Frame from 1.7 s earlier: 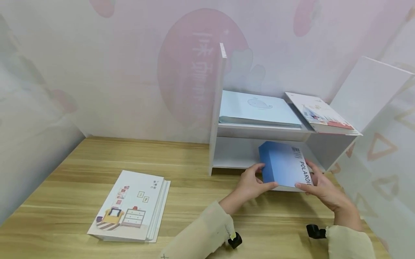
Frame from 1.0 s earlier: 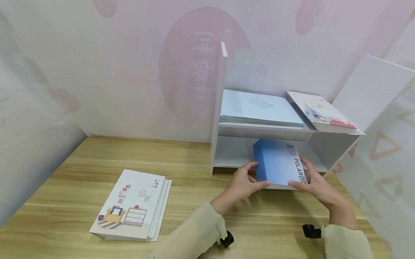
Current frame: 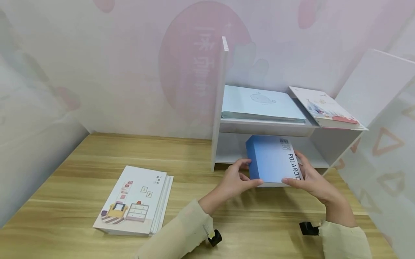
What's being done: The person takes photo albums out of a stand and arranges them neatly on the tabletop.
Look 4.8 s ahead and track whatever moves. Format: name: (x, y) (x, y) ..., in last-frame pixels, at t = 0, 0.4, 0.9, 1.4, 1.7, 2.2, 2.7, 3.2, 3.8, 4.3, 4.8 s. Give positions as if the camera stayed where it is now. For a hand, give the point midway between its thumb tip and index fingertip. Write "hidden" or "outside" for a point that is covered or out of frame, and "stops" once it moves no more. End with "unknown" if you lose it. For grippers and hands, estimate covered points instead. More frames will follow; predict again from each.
blue Polaroid photo album: (273, 160) (270, 162) (265, 166) (258, 170) (255, 172) (249, 177) (239, 180) (230, 183) (213, 184) (203, 185) (196, 188)
left hand: (250, 170) (247, 171) (241, 175) (235, 180) (231, 182) (224, 188) (215, 192) (204, 193) (187, 193) (178, 193) (170, 197)
right hand: (281, 163) (278, 166) (273, 169) (267, 173) (263, 176) (257, 182) (246, 185) (236, 188) (219, 187) (212, 186) (207, 189)

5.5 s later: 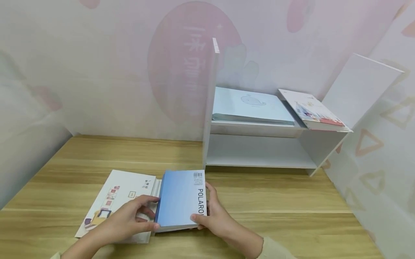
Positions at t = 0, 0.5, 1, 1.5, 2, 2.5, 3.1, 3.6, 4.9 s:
blue Polaroid photo album: (182, 199) (180, 203) (179, 205) (179, 205) (179, 205) (181, 208) (181, 214) stops
left hand: (155, 211) (154, 214) (154, 214) (154, 214) (155, 214) (156, 206) (170, 187) (194, 157) (227, 125)
right hand: (192, 197) (191, 199) (192, 205) (191, 207) (191, 208) (196, 207) (215, 189) (249, 162) (281, 124)

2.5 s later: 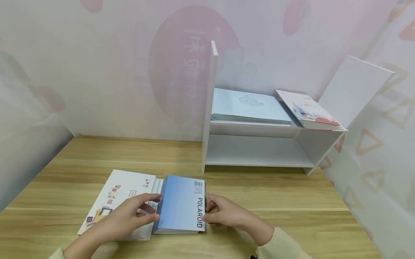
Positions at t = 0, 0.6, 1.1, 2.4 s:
left hand: (157, 204) (170, 185) (193, 156) (225, 124)
right hand: (196, 205) (215, 187) (248, 161) (278, 123)

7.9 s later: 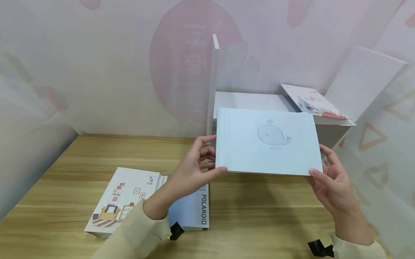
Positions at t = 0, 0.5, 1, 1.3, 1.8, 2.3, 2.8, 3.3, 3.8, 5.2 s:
pale blue whale photo album: (268, 142) (263, 157) (257, 169) (255, 173) (253, 181) (252, 188) (252, 193) (251, 195) (251, 197) (248, 203)
left hand: (216, 153) (213, 169) (210, 181) (208, 185) (208, 193) (208, 198) (209, 203) (209, 205) (209, 206) (214, 187)
right hand: (306, 157) (300, 170) (291, 180) (289, 184) (285, 191) (282, 196) (281, 200) (279, 202) (279, 204) (295, 183)

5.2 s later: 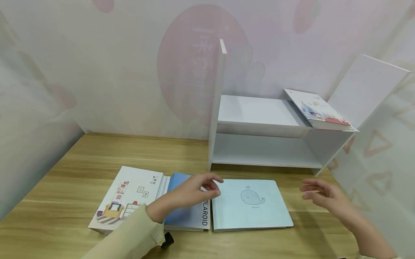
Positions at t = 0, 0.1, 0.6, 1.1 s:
left hand: (217, 188) (220, 182) (242, 156) (263, 135)
right hand: (297, 186) (301, 181) (318, 160) (335, 141)

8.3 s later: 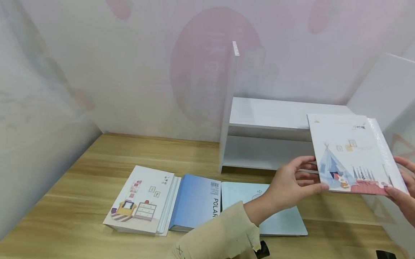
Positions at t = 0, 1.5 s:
white photo album with tent illustration: (355, 154) (350, 186)
left hand: (315, 171) (316, 201)
right hand: (381, 171) (373, 198)

